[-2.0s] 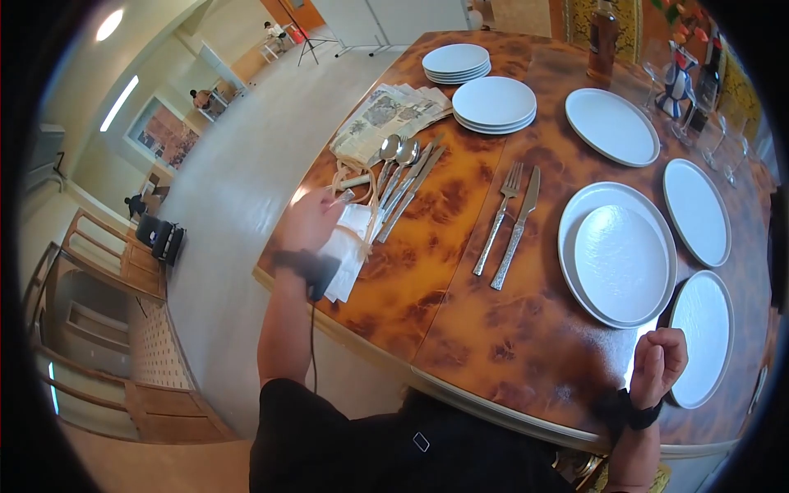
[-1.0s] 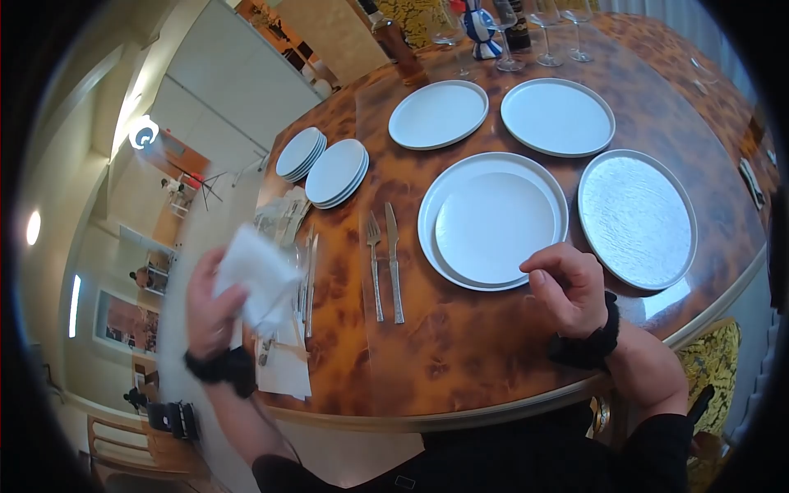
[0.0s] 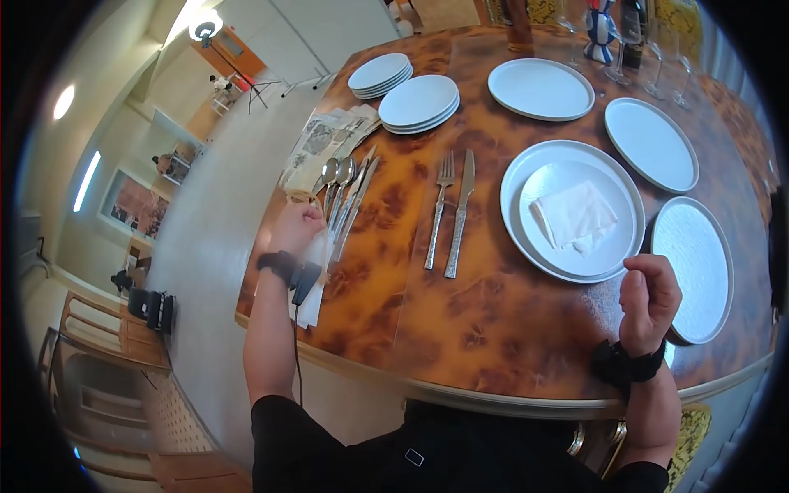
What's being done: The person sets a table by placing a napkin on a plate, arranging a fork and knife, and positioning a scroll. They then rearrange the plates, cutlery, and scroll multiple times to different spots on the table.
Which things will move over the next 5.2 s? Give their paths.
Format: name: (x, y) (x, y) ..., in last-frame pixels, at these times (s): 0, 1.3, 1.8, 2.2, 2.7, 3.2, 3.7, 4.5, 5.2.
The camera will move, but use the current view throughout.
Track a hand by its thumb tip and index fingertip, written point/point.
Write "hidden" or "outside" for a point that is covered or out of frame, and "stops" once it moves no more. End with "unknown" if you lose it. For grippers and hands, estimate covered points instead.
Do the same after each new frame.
paper scroll tied with ribbon: hidden (279, 254) (509, 318) (529, 324) (537, 326) stops
left hand: (321, 224)/(319, 222) (272, 244)/(271, 246) (504, 343)/(507, 324) (541, 338)/(543, 317) (410, 379)/(451, 362) (395, 367)/(445, 352) (379, 366)/(439, 348) (377, 287)/(421, 265) (453, 280)/(457, 273)
right hand: (635, 272)/(628, 265) (646, 267)/(640, 258) (646, 258)/(641, 249) (647, 250)/(640, 243) (646, 248)/(638, 235) (645, 247)/(636, 239) (646, 247)/(635, 236) (645, 248)/(635, 238) (618, 249)/(621, 232)

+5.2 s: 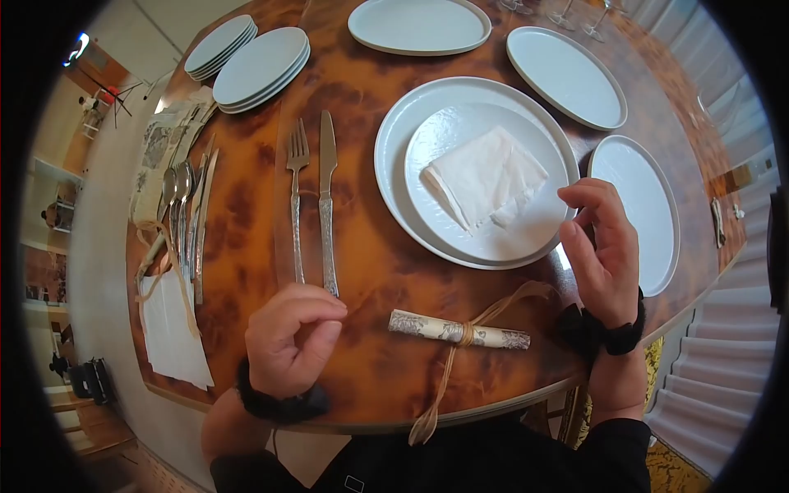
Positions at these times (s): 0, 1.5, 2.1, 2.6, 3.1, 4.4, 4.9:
folded white napkin: (486, 179) (486, 179) (486, 179) (486, 179) (481, 176) (168, 316) (173, 326)
left hand: (334, 322)/(336, 312) (295, 294)/(284, 306) (306, 310)/(292, 322) (322, 266)/(313, 263) (490, 153)/(462, 118) (159, 331)/(140, 310) (428, 156)/(394, 154)
right hand: (568, 227)/(569, 202) (594, 214)/(584, 206) (598, 218)/(589, 210) (627, 247)/(629, 235) (639, 241)/(639, 229) (625, 251)/(615, 239) (628, 213)/(617, 204)

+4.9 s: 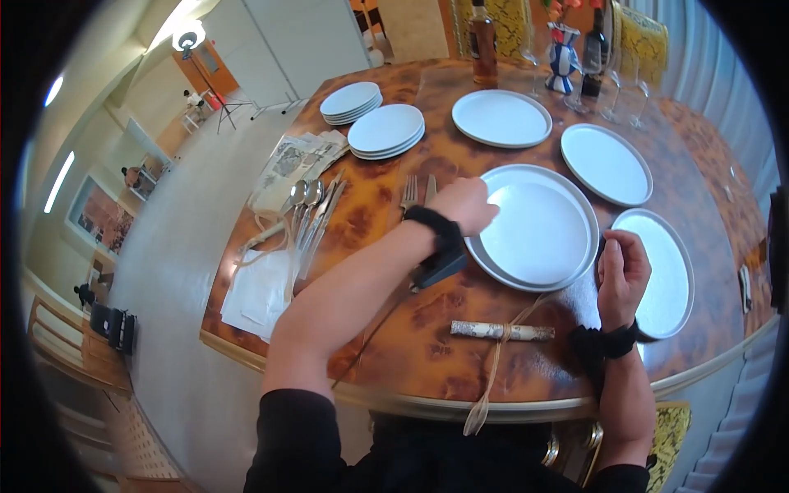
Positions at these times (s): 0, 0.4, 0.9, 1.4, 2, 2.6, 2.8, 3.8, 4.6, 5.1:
small white plate: (536, 233) (540, 223) (375, 119) (368, 128) (383, 123) stops
large white plate: (653, 272) (653, 272) (653, 272) (653, 272) (653, 272) (653, 272) (653, 272) (653, 273) (515, 107) (497, 112)
left hand: (494, 209)/(473, 207) (506, 212)/(490, 215) (351, 136)/(353, 136) (346, 143)/(348, 141) (360, 137)/(360, 147) (396, 192)/(401, 190) (446, 307)/(454, 304) (452, 358)/(459, 359) stops
right hand: (611, 242)/(604, 237) (610, 249)/(602, 243) (607, 248)/(600, 243) (604, 247)/(597, 243) (600, 248)/(594, 248) (597, 257)/(591, 252) (600, 256)/(594, 250) (681, 312)/(684, 310) (564, 119)/(557, 128) (532, 124)/(530, 132)

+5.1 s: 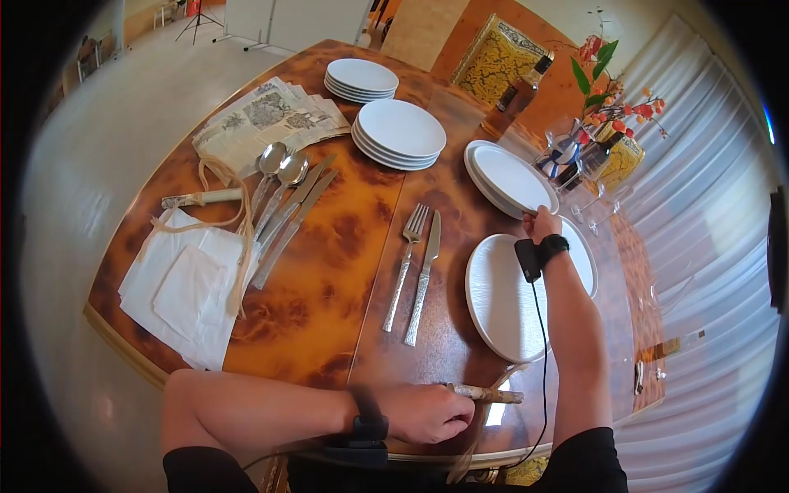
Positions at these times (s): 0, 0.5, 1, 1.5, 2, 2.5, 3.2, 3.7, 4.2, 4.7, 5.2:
large white plate: (509, 298) (509, 298) (509, 298) (509, 298) (509, 298) (509, 298) (511, 298) (549, 188) (520, 170) (513, 171) (510, 170)
large white plate: (576, 255) (576, 255) (570, 257) (565, 195) (512, 171) (509, 172) (508, 176) (508, 176) hidden hidden hidden
left hand: (463, 425)/(462, 423) (464, 423)/(461, 422) (468, 425)/(466, 421) (468, 426)/(466, 422) (463, 424)/(460, 422) (463, 424)/(460, 422) (467, 425)/(464, 422) (464, 425)/(461, 423) (462, 424)/(460, 422) (463, 424)/(461, 423) (474, 408)/(476, 401)
right hand: (539, 205)/(531, 209) (568, 219)/(574, 220) (586, 293)/(581, 302) (589, 233)/(582, 236) (540, 201)/(533, 204) (540, 202)/(536, 208) (558, 327)/(551, 330) (585, 234)/(582, 233) (547, 197)/(541, 201) (547, 202)/(541, 211) (580, 309)/(573, 306)

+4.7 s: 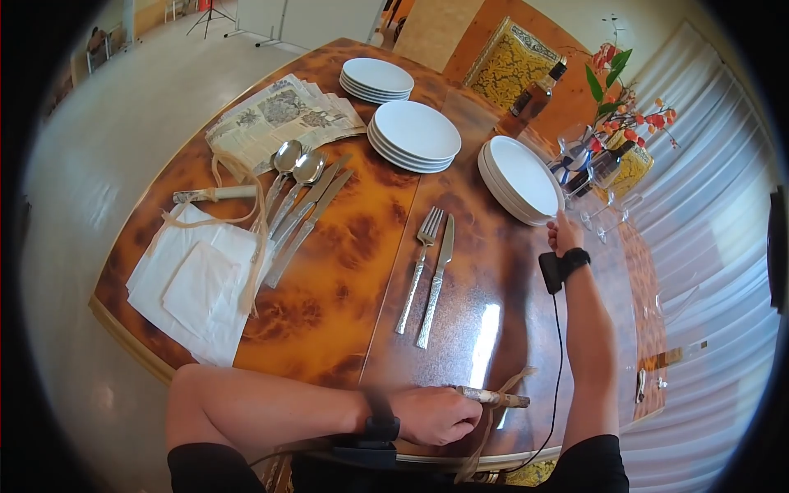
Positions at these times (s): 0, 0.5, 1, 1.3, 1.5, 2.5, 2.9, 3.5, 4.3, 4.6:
paper scroll tied with ribbon: (488, 397) (488, 397) (488, 397) (488, 397) (488, 397) (485, 387) (206, 185) (198, 219) stops
silver fork and knife: (428, 275) (428, 275) (433, 270) (407, 255) (359, 234) (337, 221) stops
left hand: (471, 427)/(468, 425) (483, 411)/(485, 404) (443, 314)/(426, 299) (411, 290)/(397, 282) (359, 264)/(350, 257) (470, 399)/(467, 392) (188, 226)/(182, 204) (198, 201)/(206, 162) (535, 339)/(529, 339) (636, 302)/(626, 293)
right hand: (559, 209)/(552, 218) (587, 316)/(580, 313) (584, 323)/(579, 321) stops

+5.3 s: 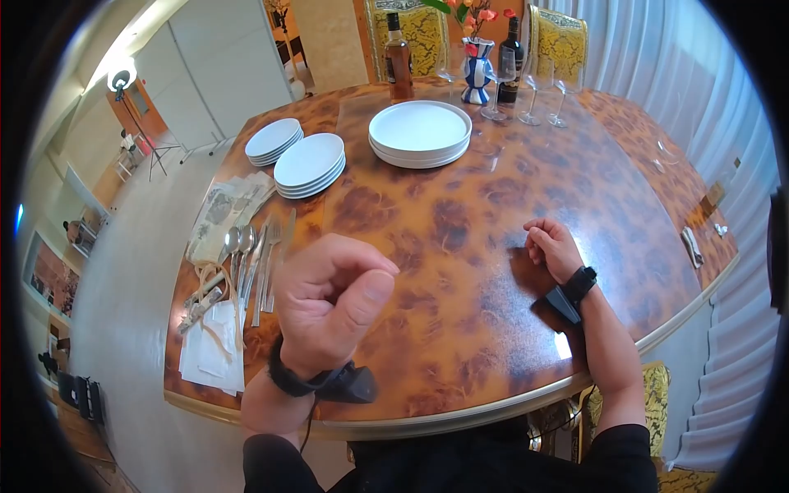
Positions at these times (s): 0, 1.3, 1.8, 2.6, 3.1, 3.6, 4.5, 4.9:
small white plate: (308, 159) (308, 159) (308, 159) (308, 159) (308, 159) (309, 160) (328, 130) (455, 179)
large white plate: (420, 127) (420, 126) (455, 222) (442, 249) stops
left hand: (378, 281)/(377, 272) (359, 311)/(360, 312) (359, 313)/(361, 313) (357, 318)/(360, 317) (359, 313)/(362, 312) (356, 317)/(362, 315) (355, 317)/(360, 316) (363, 318)/(363, 316)
right hand: (533, 229)/(526, 231) (457, 132)/(458, 143) (511, 230)/(501, 225) (517, 243)/(520, 222) (401, 162)/(407, 155) (326, 156)/(344, 166) (364, 128)/(375, 135) (517, 182)/(517, 186)

